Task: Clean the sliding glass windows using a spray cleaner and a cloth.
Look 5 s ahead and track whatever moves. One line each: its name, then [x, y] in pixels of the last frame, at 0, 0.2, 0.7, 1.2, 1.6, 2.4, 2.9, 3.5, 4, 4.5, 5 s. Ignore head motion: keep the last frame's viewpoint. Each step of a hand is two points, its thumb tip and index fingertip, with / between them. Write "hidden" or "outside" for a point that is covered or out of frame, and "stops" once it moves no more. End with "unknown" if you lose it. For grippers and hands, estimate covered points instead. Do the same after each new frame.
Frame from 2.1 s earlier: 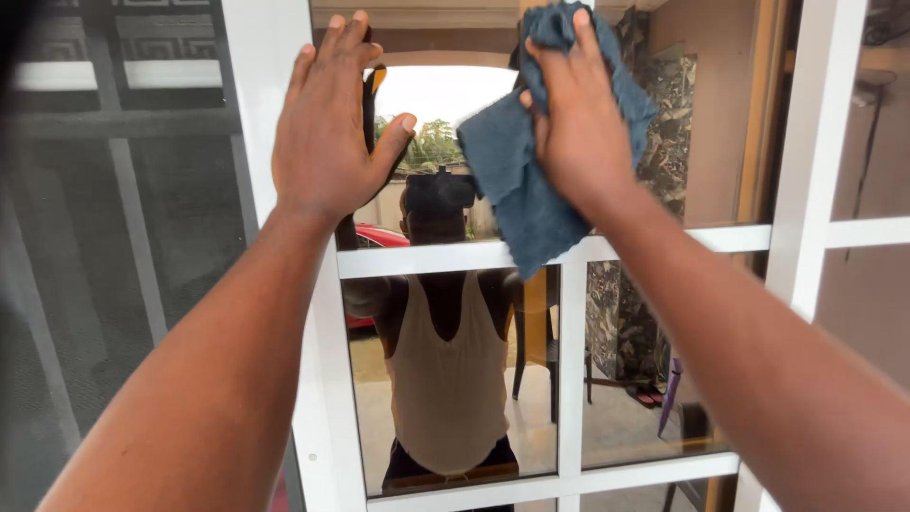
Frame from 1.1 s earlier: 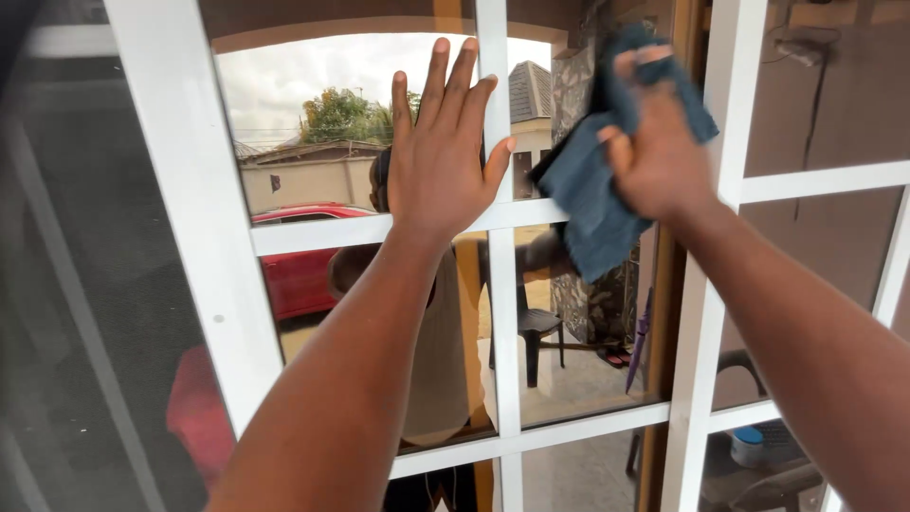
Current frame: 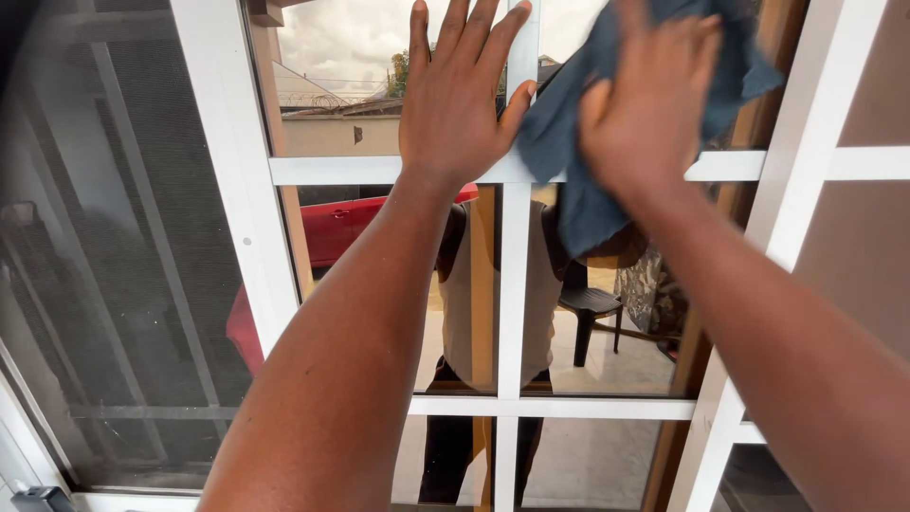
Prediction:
blue cleaning cloth: [633, 107] [609, 165] [645, 186] [516, 239] [509, 224] [332, 239] [335, 304] [359, 282] [318, 284] [296, 285] [289, 313]
left hand: [527, 79]/[521, 4] [524, 78]/[518, 3] [505, 94]/[500, 2] [374, 167]/[344, 103] [373, 176]/[354, 110] [286, 227]/[266, 193] [285, 231]/[272, 201] [276, 229]/[262, 201] [284, 236]/[272, 210] [248, 274]/[226, 224] [280, 290]/[273, 280]
right hand: [612, 89]/[644, 5] [591, 169]/[593, 130] [606, 192]/[621, 169] [487, 250]/[487, 240] [454, 230]/[468, 168] [300, 257]/[292, 229] [301, 322]/[312, 294] [307, 313]/[336, 299] [299, 309]/[300, 298] [293, 308]/[280, 289] [293, 307]/[279, 257]

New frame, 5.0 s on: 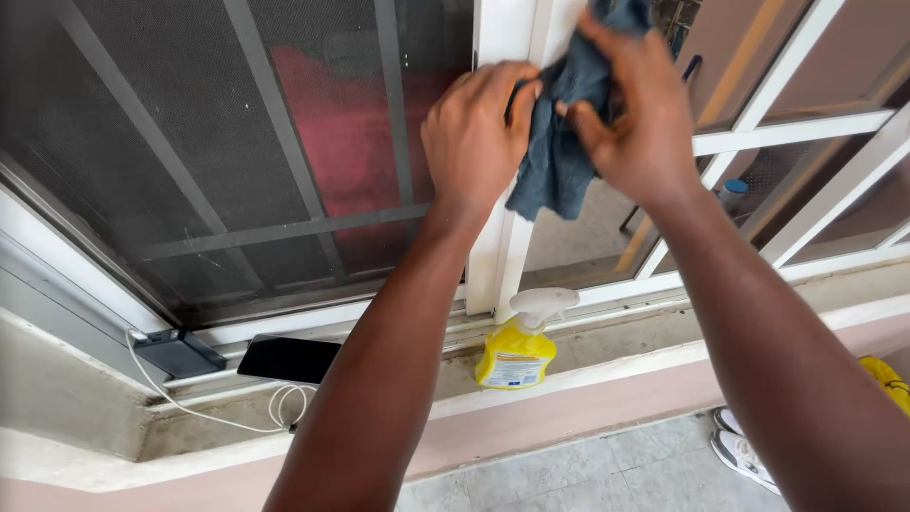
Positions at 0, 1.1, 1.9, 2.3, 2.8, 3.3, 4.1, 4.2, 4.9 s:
blue cleaning cloth: [576, 114] [543, 145] [711, 130] [699, 152] [723, 151] [720, 255] [758, 174] [781, 171] [783, 177]
left hand: [538, 84]/[532, 69] [534, 183]/[539, 115] [712, 158]/[750, 89] [704, 181]/[716, 116] [750, 175]/[787, 117] [735, 248]/[763, 215] [700, 190]/[733, 149] [699, 191]/[735, 148] [713, 190]/[736, 149]
right hand: [574, 105]/[585, 24] [587, 170]/[573, 159] [773, 149]/[784, 116] [749, 167]/[775, 131] [793, 192]/[808, 147] [721, 258]/[710, 233] [737, 189]/[750, 166] [769, 195]/[773, 167] [736, 200]/[763, 161]

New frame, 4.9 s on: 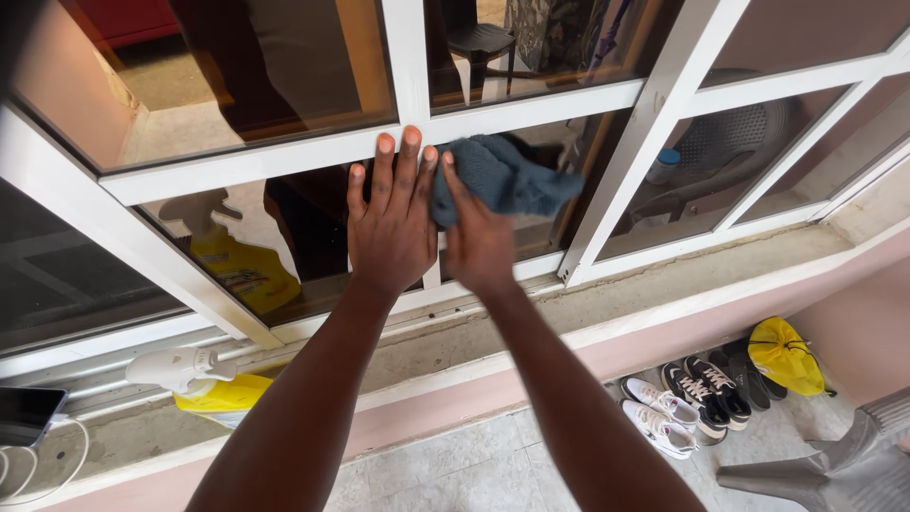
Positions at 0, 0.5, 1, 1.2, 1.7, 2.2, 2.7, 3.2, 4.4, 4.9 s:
blue cleaning cloth: [498, 178] [521, 233] [526, 248] [508, 153] [477, 196] [512, 256] [575, 254] [579, 220] outside [656, 83]
left hand: [430, 196]/[428, 144] [424, 202]/[428, 147] [422, 204]/[430, 148] [424, 199]/[433, 148] [414, 202]/[434, 151] [412, 197]/[428, 144] [481, 265]/[516, 218] [557, 244]/[573, 212] [677, 69]/outside [637, 136]/[660, 65]
right hand: [455, 208]/[461, 159] [519, 209]/[554, 191] [505, 238]/[527, 215] [483, 184]/[500, 150] [454, 213]/[463, 188] [515, 253]/[534, 224] [590, 241]/[597, 222] [600, 212]/[588, 177] outside [664, 82]/[669, 97]

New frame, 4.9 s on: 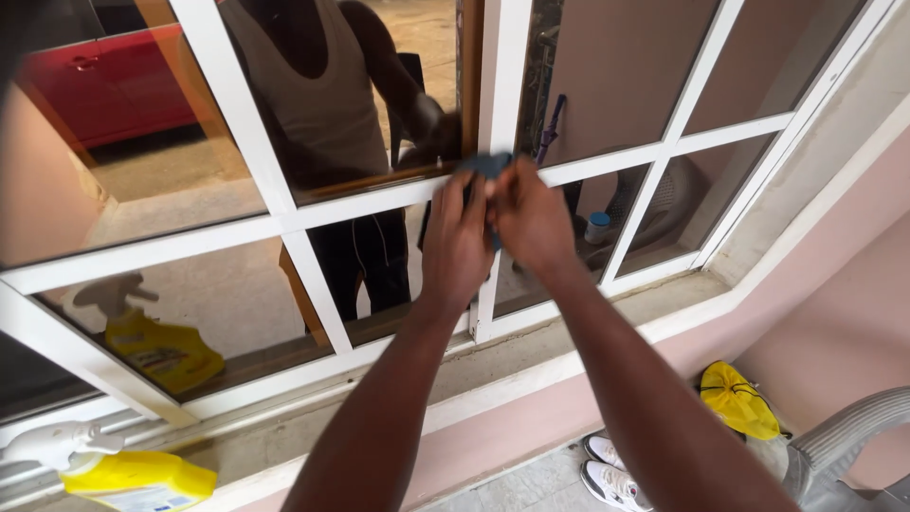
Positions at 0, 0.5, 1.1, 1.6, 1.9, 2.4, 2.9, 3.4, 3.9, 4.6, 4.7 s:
blue cleaning cloth: [488, 185] [482, 196] [557, 8] outside outside outside outside outside outside outside outside
left hand: [486, 223]/[484, 173] [485, 228]/[475, 186] outside outside outside outside outside outside outside outside outside
right hand: [492, 184]/[499, 194] [494, 191]/[508, 190] outside outside outside outside outside outside outside outside outside

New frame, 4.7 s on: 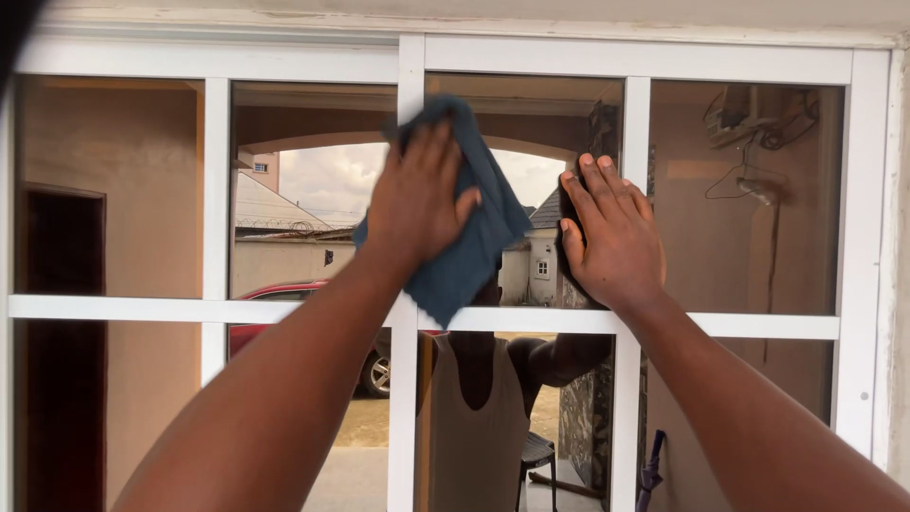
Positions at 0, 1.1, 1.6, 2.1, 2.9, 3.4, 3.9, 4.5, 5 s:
blue cleaning cloth: [448, 210] [568, 267] [578, 154] [564, 169] [594, 161] [506, 160] [562, 169] [605, 218] [586, 239]
left hand: [483, 192]/[456, 136] [585, 272]/[579, 204] [603, 136]/[584, 80] [604, 170]/[591, 113] [640, 151]/[631, 87] [538, 151]/[504, 81] [607, 173]/[553, 96] [645, 238]/[644, 187] [622, 263]/[630, 206]
right hand: [567, 220]/[568, 175] [653, 212]/[660, 153] [659, 222]/[666, 181] [661, 217]/[659, 167] [677, 194]/[669, 142] [660, 150]/[675, 95] [680, 155]/[685, 99] [673, 145]/[688, 112] [685, 160]/[674, 123]

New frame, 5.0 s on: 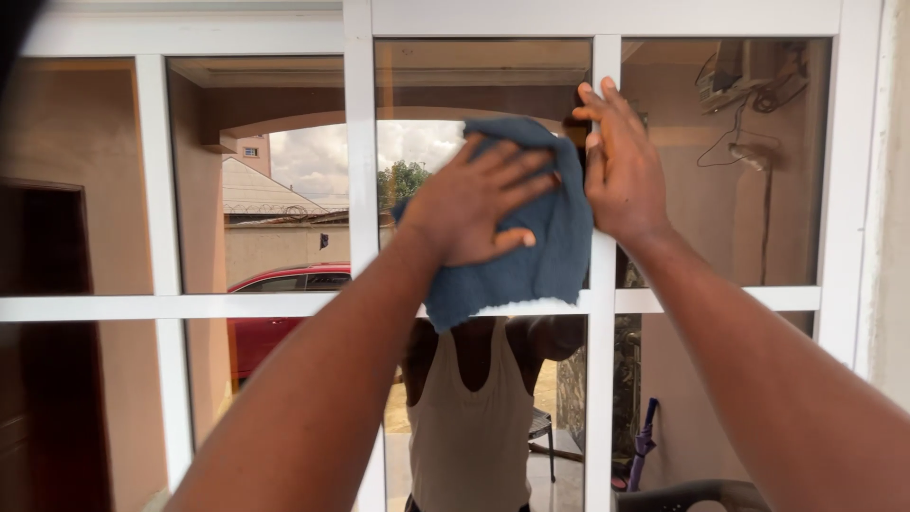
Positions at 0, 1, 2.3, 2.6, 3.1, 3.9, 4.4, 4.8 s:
blue cleaning cloth: [505, 220] [550, 236] [543, 249] [535, 245] [468, 180] [540, 290] [635, 285] [793, 139]
left hand: [538, 245]/[551, 184] [581, 252]/[575, 169] [579, 278]/[552, 193] [571, 260]/[554, 178] [493, 182]/[473, 114] [560, 294]/[562, 243] [629, 206]/[625, 196] [593, 170]/[581, 126]
right hand: [598, 132]/[584, 93] [585, 142]/[608, 88] [578, 141]/[601, 101] [588, 138]/[604, 98] [596, 145]/[608, 106] [605, 168]/[603, 136] [639, 214]/[617, 212] [826, 115]/[828, 88]

